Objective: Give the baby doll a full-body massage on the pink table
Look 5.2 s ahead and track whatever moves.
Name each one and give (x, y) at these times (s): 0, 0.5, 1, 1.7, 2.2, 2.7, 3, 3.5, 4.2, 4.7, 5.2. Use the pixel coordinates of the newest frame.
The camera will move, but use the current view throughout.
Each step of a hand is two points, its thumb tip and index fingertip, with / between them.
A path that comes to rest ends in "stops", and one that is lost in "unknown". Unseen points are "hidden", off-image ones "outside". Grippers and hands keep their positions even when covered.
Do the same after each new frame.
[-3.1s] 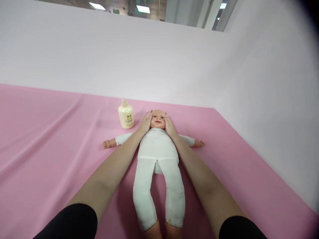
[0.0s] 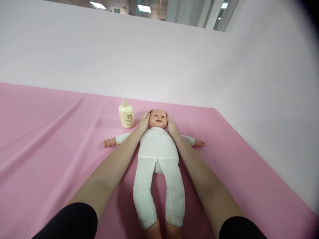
left hand: (151, 113)/(153, 111) (155, 114)/(154, 110) (156, 116)/(154, 109) (154, 117)/(155, 109) (155, 116)/(156, 109) (154, 116)/(155, 109) (153, 117)/(155, 109) (152, 117)/(155, 109) (152, 117)/(154, 110) (158, 118)/(154, 110) (158, 117)/(154, 109)

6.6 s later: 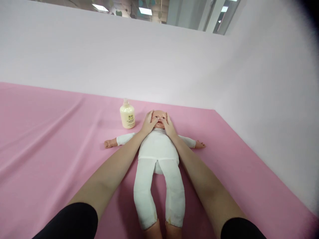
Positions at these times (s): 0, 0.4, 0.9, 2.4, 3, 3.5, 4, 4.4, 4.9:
left hand: (157, 118)/(154, 110) (158, 118)/(155, 110) (157, 118)/(154, 110) (150, 116)/(152, 114) (159, 120)/(153, 111) (152, 114)/(153, 111) (149, 114)/(152, 113) (154, 116)/(153, 112) (156, 117)/(153, 110)
right hand: (161, 117)/(166, 111) (161, 118)/(166, 112) (163, 117)/(166, 112) (166, 119)/(164, 115) (162, 119)/(164, 113) (168, 116)/(164, 115) (169, 116)/(164, 117) (158, 124)/(166, 113) (168, 116)/(166, 112)

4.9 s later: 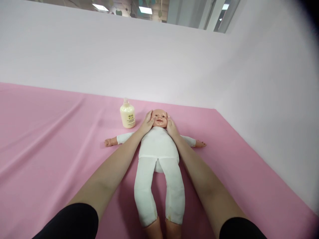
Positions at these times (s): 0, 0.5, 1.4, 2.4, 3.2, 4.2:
left hand: (156, 116)/(153, 110) (155, 115)/(153, 110) (157, 120)/(152, 109) (156, 117)/(152, 109) (159, 127)/(150, 109) (155, 124)/(152, 110)
right hand: (168, 115)/(166, 112) (164, 118)/(165, 112) (161, 122)/(167, 113) (163, 120)/(167, 113) (159, 127)/(168, 112) (163, 127)/(166, 112)

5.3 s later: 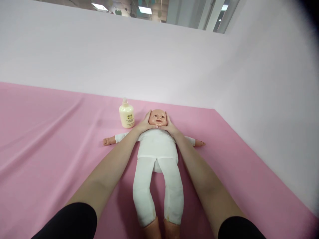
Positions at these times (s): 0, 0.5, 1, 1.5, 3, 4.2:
left hand: (158, 127)/(150, 109) (155, 125)/(151, 109) (152, 125)/(153, 110) (154, 122)/(156, 109) (152, 115)/(151, 109) (158, 128)/(150, 110)
right hand: (158, 128)/(167, 112) (162, 127)/(166, 112) (167, 126)/(165, 111) (167, 126)/(165, 111) unknown

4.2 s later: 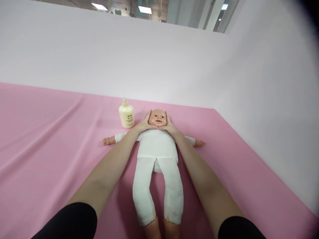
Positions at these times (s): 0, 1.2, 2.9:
left hand: (158, 128)/(150, 110) (156, 128)/(150, 110) (149, 128)/(150, 110)
right hand: (158, 128)/(167, 112) (158, 129)/(167, 112) (165, 127)/(165, 112)

